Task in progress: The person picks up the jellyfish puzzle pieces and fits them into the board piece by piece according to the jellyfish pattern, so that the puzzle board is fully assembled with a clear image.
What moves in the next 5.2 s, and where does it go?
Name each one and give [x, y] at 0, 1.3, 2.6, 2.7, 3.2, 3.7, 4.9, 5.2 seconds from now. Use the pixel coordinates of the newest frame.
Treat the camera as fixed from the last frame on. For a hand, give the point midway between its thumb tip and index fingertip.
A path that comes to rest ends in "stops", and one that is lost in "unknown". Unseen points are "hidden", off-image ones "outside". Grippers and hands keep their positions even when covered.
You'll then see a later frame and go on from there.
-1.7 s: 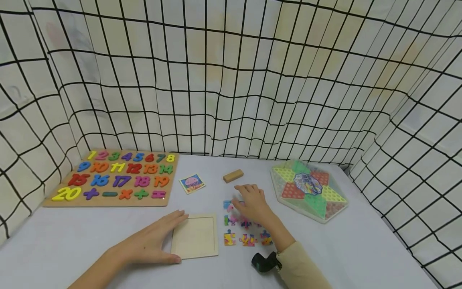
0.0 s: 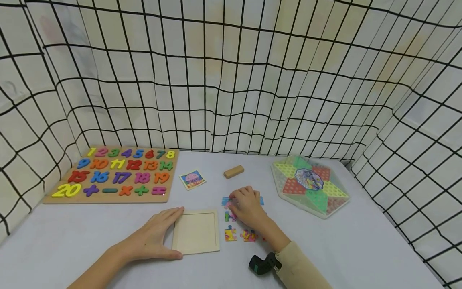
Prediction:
blue corner puzzle piece with pink bottom tab: [226, 201] [224, 200] [186, 217] [185, 217] stops
right hand: [220, 201] [221, 198] [182, 209] stops

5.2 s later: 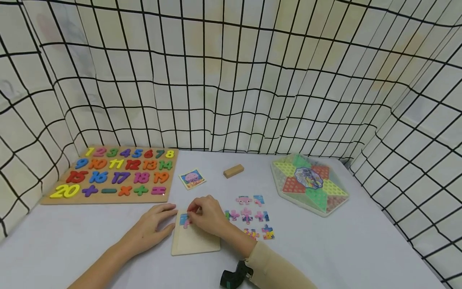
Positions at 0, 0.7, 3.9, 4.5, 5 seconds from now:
pink puzzle piece with jellyfish eyes: [243, 200] hidden [210, 206] [200, 215] [196, 217]
right hand: [180, 212] [210, 193] [206, 201] [196, 209] [194, 211]

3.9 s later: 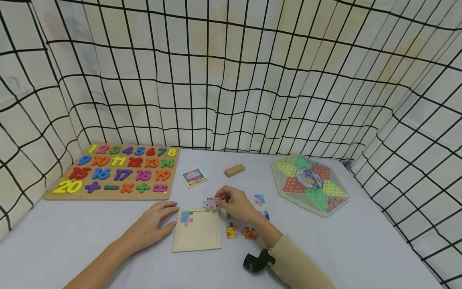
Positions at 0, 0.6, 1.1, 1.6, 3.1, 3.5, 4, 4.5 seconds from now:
pink puzzle piece with jellyfish eyes: [211, 204] [201, 213] stops
right hand: [207, 199] [198, 208] [195, 209] [193, 211] [204, 205] [223, 197] [248, 190] [252, 196]

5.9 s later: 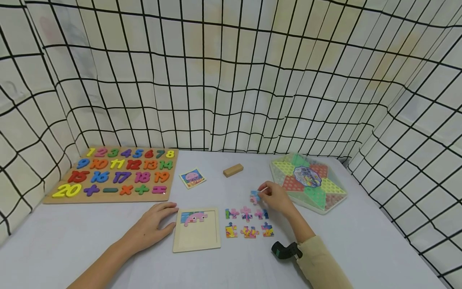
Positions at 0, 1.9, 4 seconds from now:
blue corner puzzle piece with pink patch: [256, 197] [209, 214] [210, 215]
right hand: [250, 192] [205, 209] [207, 210]

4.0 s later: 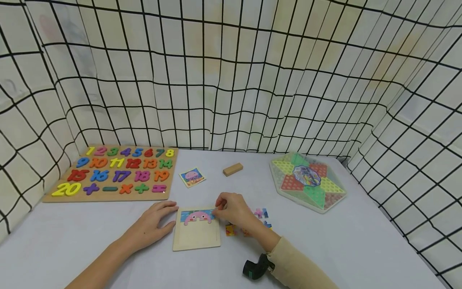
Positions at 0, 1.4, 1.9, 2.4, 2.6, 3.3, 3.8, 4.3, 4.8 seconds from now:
green and pink edge puzzle piece: hidden [231, 213] [229, 207] [219, 204] [212, 206] [193, 218] [187, 225] stops
right hand: [207, 209] [223, 211] [221, 206] [210, 203] [205, 204] [188, 214] [181, 219] [179, 221] [177, 226]

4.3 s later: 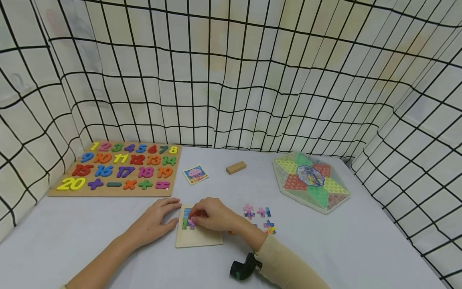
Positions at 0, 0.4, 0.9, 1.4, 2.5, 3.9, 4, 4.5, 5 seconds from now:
right hand: [182, 218] [180, 223] [181, 225] [181, 225] [180, 225] [222, 206] [226, 206] [235, 209] [239, 209]

